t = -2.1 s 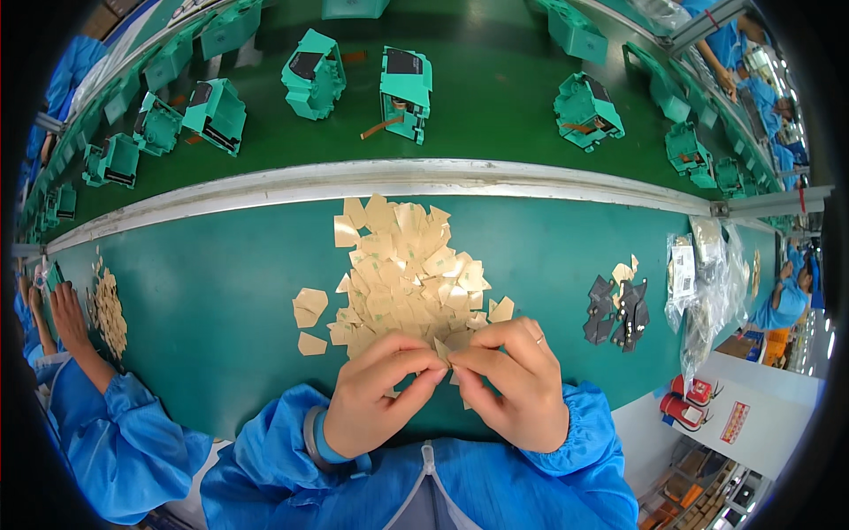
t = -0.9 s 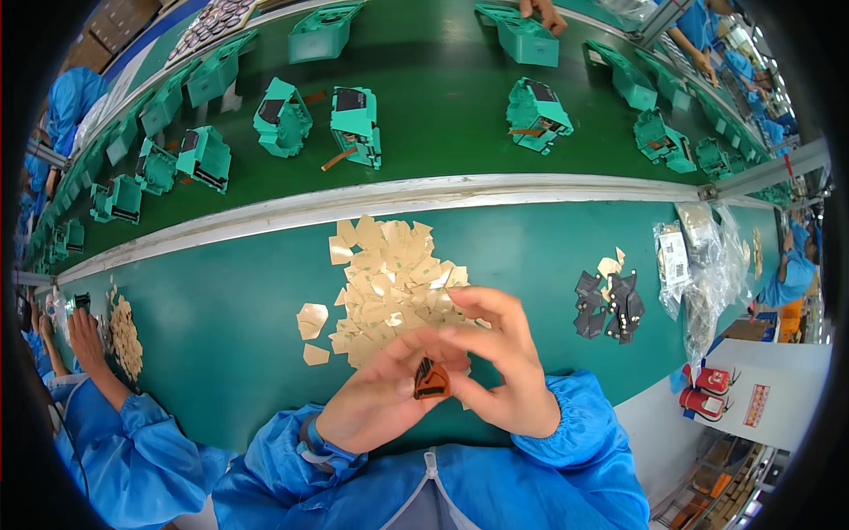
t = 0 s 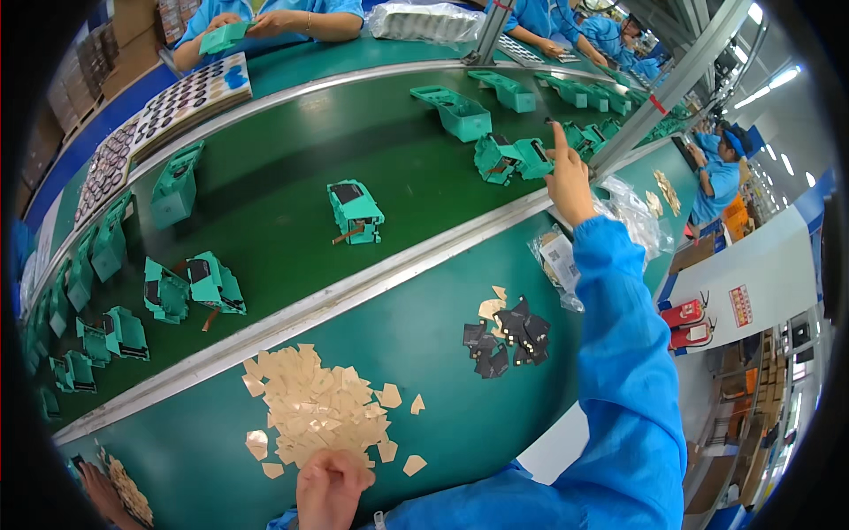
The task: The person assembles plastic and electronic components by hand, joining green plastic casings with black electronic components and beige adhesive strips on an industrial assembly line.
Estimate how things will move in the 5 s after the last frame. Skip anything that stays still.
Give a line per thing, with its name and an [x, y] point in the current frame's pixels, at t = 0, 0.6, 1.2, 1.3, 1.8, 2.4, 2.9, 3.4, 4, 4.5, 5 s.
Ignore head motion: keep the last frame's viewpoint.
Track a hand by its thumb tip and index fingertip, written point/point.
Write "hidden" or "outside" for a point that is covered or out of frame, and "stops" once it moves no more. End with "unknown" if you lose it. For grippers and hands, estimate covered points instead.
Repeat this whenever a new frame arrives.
black adhesive flex antenna: [548, 122] [496, 194] [353, 380] [356, 390] [372, 438] [375, 439] [364, 448] [362, 453] [349, 455] [338, 457] [351, 450]
green plastic casing: [533, 159] [488, 267] [390, 494] [388, 480] [387, 462] [389, 461] [379, 468] [369, 463] [359, 470] [338, 450] [348, 451]
left hand: [320, 472]/[347, 464] [392, 473]/[348, 430] [391, 501]/[388, 460] [388, 488]/[383, 450] [389, 465]/[369, 428] [389, 457]/[376, 427] [385, 459]/[372, 435] [388, 464]/[374, 441] [385, 479]/[349, 459] [375, 470]/[340, 448] [387, 477]/[347, 452]
right hand: [548, 180]/[558, 129] [518, 282]/[545, 175] [398, 427]/[380, 362] [399, 425]/[375, 386] [387, 450]/[395, 429] [388, 444]/[397, 429] [380, 451]/[390, 441] [382, 453]/[388, 442] [391, 487]/[375, 472] [363, 464]/[361, 448] [370, 467]/[367, 449]

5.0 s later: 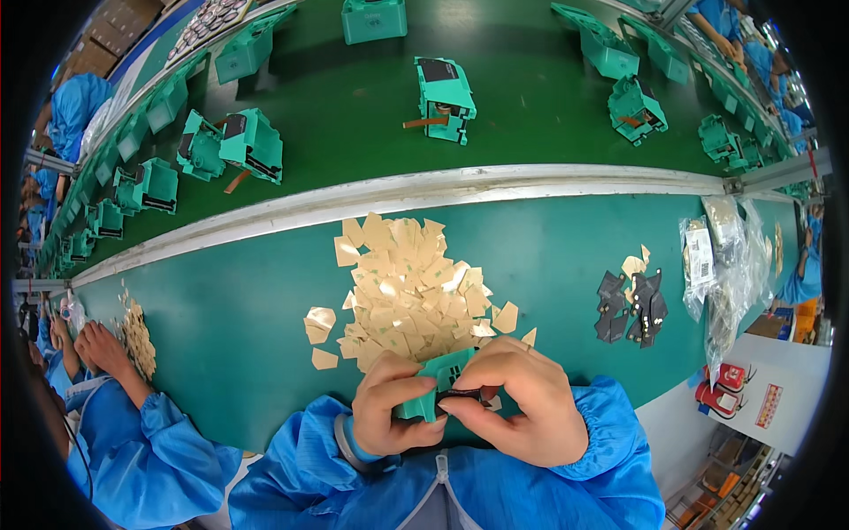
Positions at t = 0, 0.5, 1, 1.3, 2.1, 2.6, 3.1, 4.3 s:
black adhesive flex antenna: [467, 394] [466, 393] [458, 392] [453, 406] [264, 113] [519, 83] [498, 86] [498, 86]
green plastic casing: [440, 384] [444, 384] [451, 391] [449, 399] [295, 115] [512, 87] [492, 94] [492, 94]
left hand: [455, 421]/[428, 379] [458, 422]/[429, 394] [455, 429]/[414, 401] [452, 435]/[411, 406] [291, 141]/[263, 118] [536, 124]/[515, 74] [487, 453]/[498, 438] [490, 393]/[490, 380]
right hand: [451, 409]/[464, 388] [457, 409]/[468, 385] [456, 400]/[469, 363] [472, 372]/[484, 333] [702, 332]/[706, 326] [667, 313]/[669, 303] [617, 300]/[624, 280] [523, 373]/[545, 360]

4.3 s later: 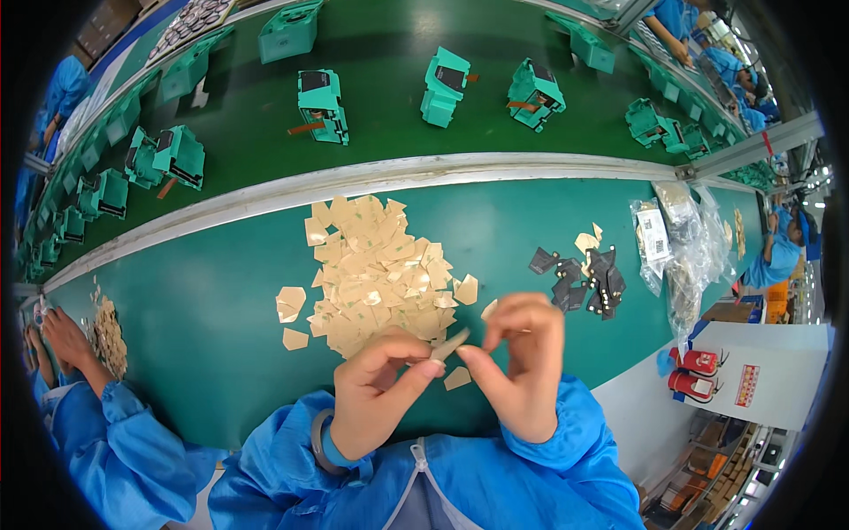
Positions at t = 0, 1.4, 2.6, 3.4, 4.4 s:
black adhesive flex antenna: [448, 347] [445, 365] [418, 317] [459, 339] hidden
beige backing paper: [450, 346] [445, 347] [429, 333] [462, 329] [495, 315]
left hand: [437, 372]/[435, 358] [438, 373]/[439, 362] [420, 344]/[415, 329] [441, 353]/[442, 338] [440, 352]/[438, 342]
right hand: [467, 347]/[488, 332] [460, 376]/[457, 355] [455, 337]/[450, 324] [483, 346]/[483, 323] [514, 308]/[518, 299]

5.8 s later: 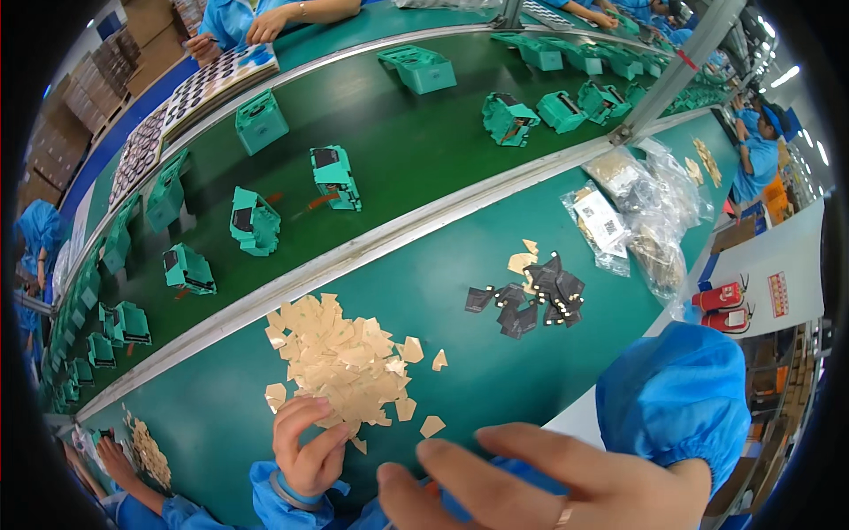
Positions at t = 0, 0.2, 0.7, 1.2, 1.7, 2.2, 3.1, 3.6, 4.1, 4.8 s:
black adhesive flex antenna: hidden hidden [557, 73] [592, 54] [429, 361] [411, 403] [412, 397] [421, 399] [413, 412] [414, 413]
green plastic casing: [561, 111] [561, 111] [561, 111] [565, 121] [410, 426] [432, 431] [425, 425] [413, 417] [400, 415] [402, 417]
left hand: [346, 433]/[344, 427] [342, 430]/[340, 423] [318, 426]/[317, 420] [392, 446]/[356, 411] [397, 436]/[392, 393] [418, 426]/[409, 389] [419, 415]/[416, 387] [420, 424]/[394, 393] [423, 448]/[386, 416] [427, 455]/[380, 425]
right hand: [439, 506]/[426, 492] [416, 492]/[403, 464] [595, 128]/[572, 75] [582, 135]/[604, 58] [438, 374]/[426, 323] [421, 407]/[428, 383] [420, 404]/[430, 388] [419, 409]/[426, 385] [413, 429]/[416, 405] [415, 432]/[415, 409]

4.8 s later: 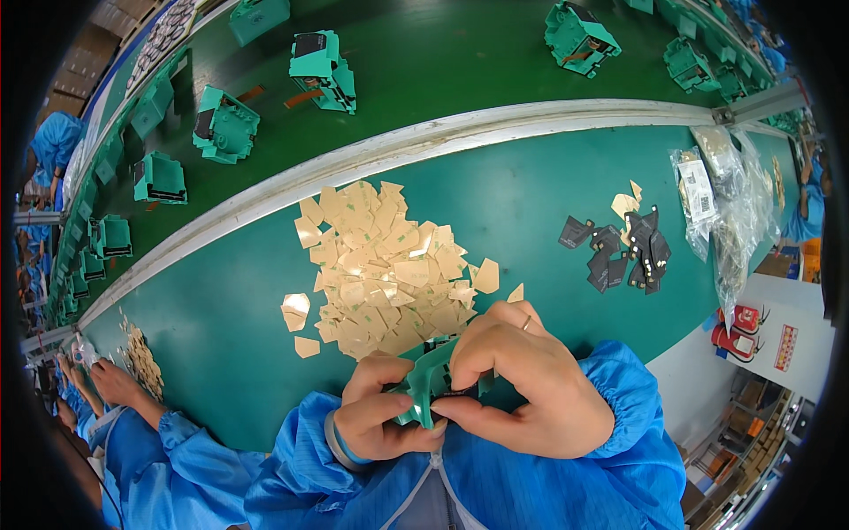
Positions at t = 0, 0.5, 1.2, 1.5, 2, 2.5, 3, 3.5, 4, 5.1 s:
black adhesive flex antenna: [458, 391] [460, 392] [454, 400] [461, 404] [423, 11] [454, 39] stops
green plastic casing: [435, 382] [437, 386] [448, 394] [468, 386] [438, 27] [447, 51] stops
black adhesive flex antenna: [574, 232] [574, 232] [574, 232] [574, 232] [574, 232] [570, 230] [483, 361] [457, 364] [447, 343] [460, 314]
beige backing paper: hidden hidden hidden hidden hidden hidden [487, 354] [462, 360] [445, 331] [475, 311]
left hand: [453, 429]/[408, 397] [437, 421]/[418, 376] [439, 421]/[424, 392] [460, 434]/[429, 431] [431, 36]/[413, 16] [457, 117]/[432, 34] [487, 376]/[486, 327] [447, 376]/[448, 359] [449, 355]/[446, 341] [468, 345]/[450, 300]
right hand: [451, 410]/[464, 391] [455, 411]/[466, 391] [466, 359]/[469, 295] [472, 400]/[480, 269] [673, 252]/[671, 245] [582, 260]/[578, 238] [518, 357]/[502, 337] [484, 366]/[478, 348] [465, 355]/[457, 329] [486, 316]/[473, 302]

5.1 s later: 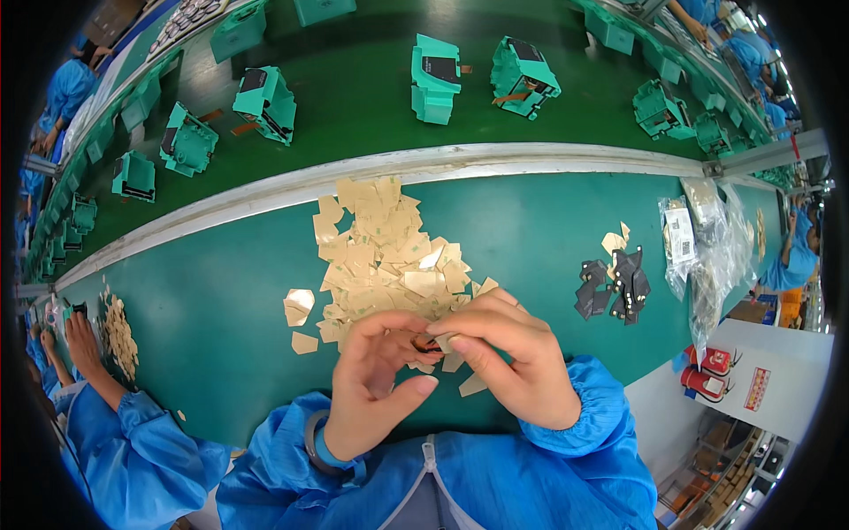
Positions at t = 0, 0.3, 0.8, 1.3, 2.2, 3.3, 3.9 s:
black adhesive flex antenna: [428, 343] [439, 354] [440, 357] [440, 358] [380, 356] [584, 242] hidden
pile of beige backing papers: [385, 262] [385, 262] [385, 262] [385, 262] [385, 262] [385, 262] [425, 272]
beige backing paper: [444, 342] [448, 345] [437, 344] [440, 344] [445, 275] hidden hidden
left hand: [434, 375]/[420, 328] [426, 368]/[427, 345] [434, 369]/[431, 356] [438, 371]/[435, 357] [361, 383]/[376, 330] [367, 375]/[320, 299] [389, 265]/[379, 168]
right hand: [454, 347]/[443, 333] [457, 352]/[452, 331] [458, 368]/[452, 352] [462, 370]/[456, 353] [489, 303]/[476, 286] [520, 331]/[584, 246] [459, 296]/[500, 208]

